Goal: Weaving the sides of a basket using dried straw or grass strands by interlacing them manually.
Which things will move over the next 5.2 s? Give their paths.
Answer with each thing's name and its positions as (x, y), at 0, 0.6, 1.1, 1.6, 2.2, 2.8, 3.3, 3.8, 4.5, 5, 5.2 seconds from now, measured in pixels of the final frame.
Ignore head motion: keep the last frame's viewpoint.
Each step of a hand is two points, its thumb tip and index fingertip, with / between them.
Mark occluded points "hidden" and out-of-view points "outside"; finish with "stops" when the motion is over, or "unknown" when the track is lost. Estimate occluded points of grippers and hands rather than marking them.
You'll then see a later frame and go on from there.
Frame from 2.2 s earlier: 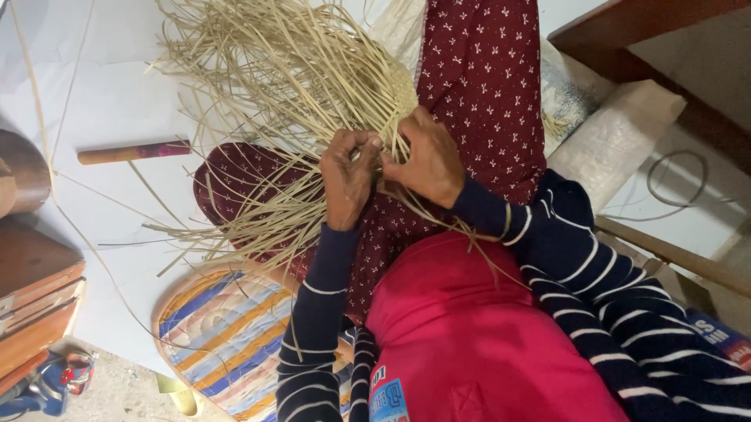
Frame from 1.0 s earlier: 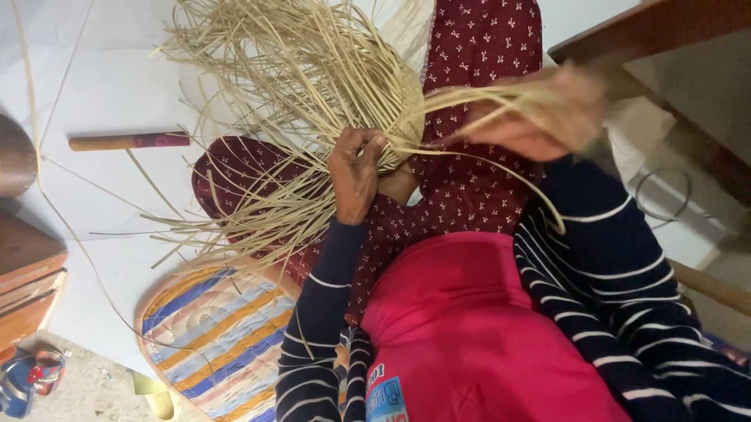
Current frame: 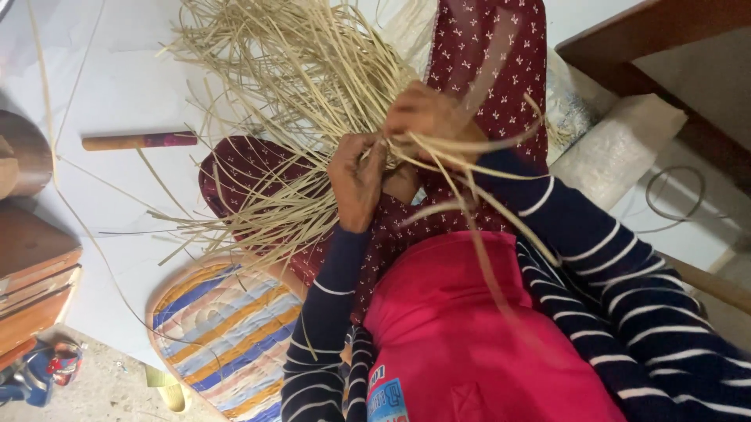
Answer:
left hand: (383, 141)/(384, 144) (381, 138)/(387, 143) (380, 139)/(387, 142) (389, 141)/(388, 139) (386, 132)/(387, 136) (384, 133)/(385, 138) (381, 134)/(380, 133) (387, 135)/(386, 130) (388, 126)/(387, 148) (384, 133)/(379, 132) (388, 129)/(385, 133)
right hand: (389, 137)/(395, 137) (375, 133)/(384, 122) (387, 140)/(389, 129) (378, 113)/(383, 117) (392, 137)/(393, 134) (396, 144)/(395, 141) (377, 121)/(377, 112) (384, 125)/(382, 118) (400, 135)/(394, 139) (391, 116)/(390, 114) (390, 123)/(390, 120)

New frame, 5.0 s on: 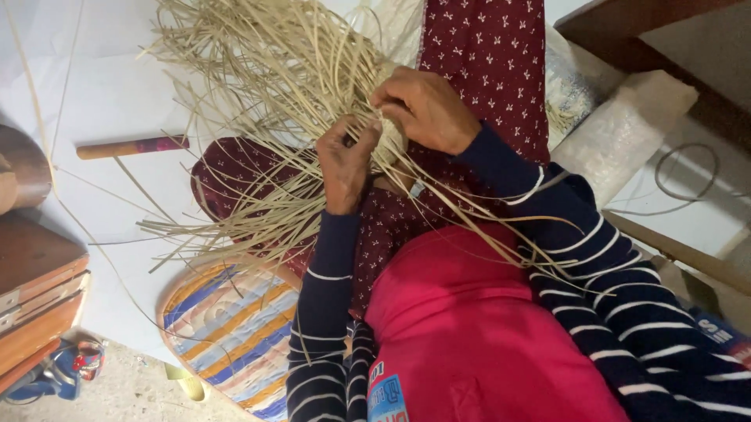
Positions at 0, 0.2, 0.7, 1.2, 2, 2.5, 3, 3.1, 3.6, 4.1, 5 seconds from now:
left hand: (377, 126)/(373, 125) (381, 122)/(378, 126) (374, 116)/(365, 119) (387, 114)/(383, 115) (379, 97)/(372, 119) (288, 79)/(306, 95) (372, 127)/(367, 152) (372, 139)/(371, 151) (368, 143)/(367, 144) (364, 143)/(372, 132) (368, 138)/(350, 134)
right hand: (384, 108)/(383, 106) (384, 115)/(384, 113) (404, 143)/(400, 139) (413, 128)/(397, 134) (405, 157)/(373, 155) (413, 155)/(387, 157) (403, 167)/(391, 161) (402, 170)/(390, 164) (374, 136)/(369, 128) (373, 123)/(382, 123) (374, 129)/(370, 123)

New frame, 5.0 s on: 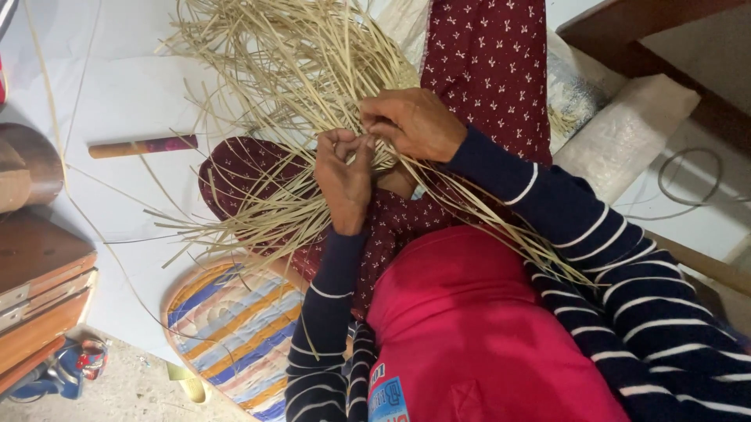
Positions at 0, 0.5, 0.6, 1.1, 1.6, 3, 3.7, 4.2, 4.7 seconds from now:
left hand: (370, 139)/(353, 135) (376, 137)/(361, 126) (372, 138)/(359, 128) (384, 121)/(377, 137) (400, 104)/(395, 101) (393, 111)/(383, 111) (388, 115)/(384, 125) (358, 89)/(362, 135) (366, 144)/(358, 137)
right hand: (376, 131)/(373, 125) (397, 150)/(393, 159) (402, 162)/(401, 168) (431, 196)/(435, 204) (412, 121)/(391, 92) (403, 110)/(389, 98) (367, 135)/(386, 124) (397, 135)/(416, 96) (407, 153)/(415, 127)

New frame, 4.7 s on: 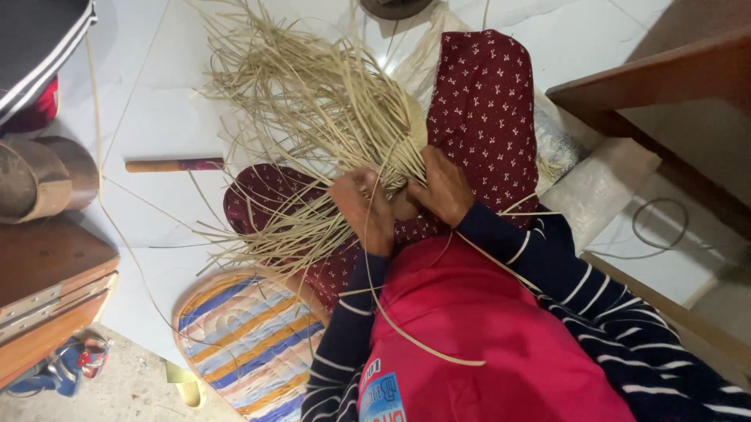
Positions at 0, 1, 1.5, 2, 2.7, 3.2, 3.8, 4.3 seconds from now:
left hand: (379, 172)/(371, 166) (381, 175)/(380, 175) (393, 174)/(387, 170) (393, 176)/(390, 174) (391, 179)/(393, 180) (389, 178)/(393, 180) (393, 178)/(392, 180) (393, 177)/(399, 180)
right hand: (412, 184)/(421, 161) (415, 186)/(423, 166) (419, 192)/(419, 197) (408, 160)/(397, 155) (402, 168)/(387, 169) (395, 174)/(393, 173) (392, 157)/(390, 159) (398, 184)/(395, 177)

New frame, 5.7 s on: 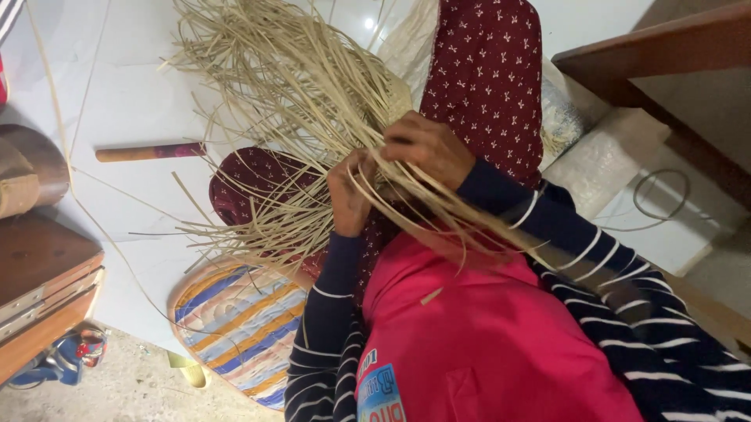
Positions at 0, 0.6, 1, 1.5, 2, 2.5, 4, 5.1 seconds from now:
left hand: (377, 153)/(381, 160) (382, 147)/(381, 164) (383, 149)/(380, 159) (383, 143)/(382, 145) (394, 146)/(394, 151) (384, 138)/(380, 168) (385, 126)/(383, 142) (399, 123)/(387, 117)
right hand: (387, 157)/(390, 154) (384, 140)/(386, 142) (389, 153)/(392, 151) (384, 139)/(386, 131) (381, 140)/(384, 142) (397, 145)/(394, 147) (418, 168)/(421, 181) (407, 133)/(389, 110)

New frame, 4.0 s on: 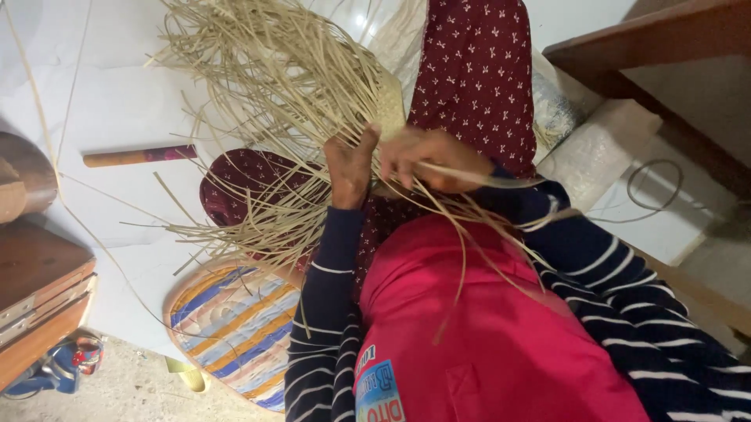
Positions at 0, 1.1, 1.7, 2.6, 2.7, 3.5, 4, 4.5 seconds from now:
left hand: (375, 126)/(374, 141) (389, 122)/(377, 117) (391, 127)/(383, 130) (366, 149)/(362, 152) (396, 133)/(393, 126) (365, 143)/(360, 139) (372, 145)/(369, 142) (373, 144)/(374, 144)
right hand: (409, 167)/(412, 180) (398, 132)/(379, 110) (399, 123)/(398, 116) (384, 152)/(404, 122) (388, 152)/(403, 123) (383, 155)/(402, 126) (396, 152)/(405, 142) (419, 129)/(405, 117)

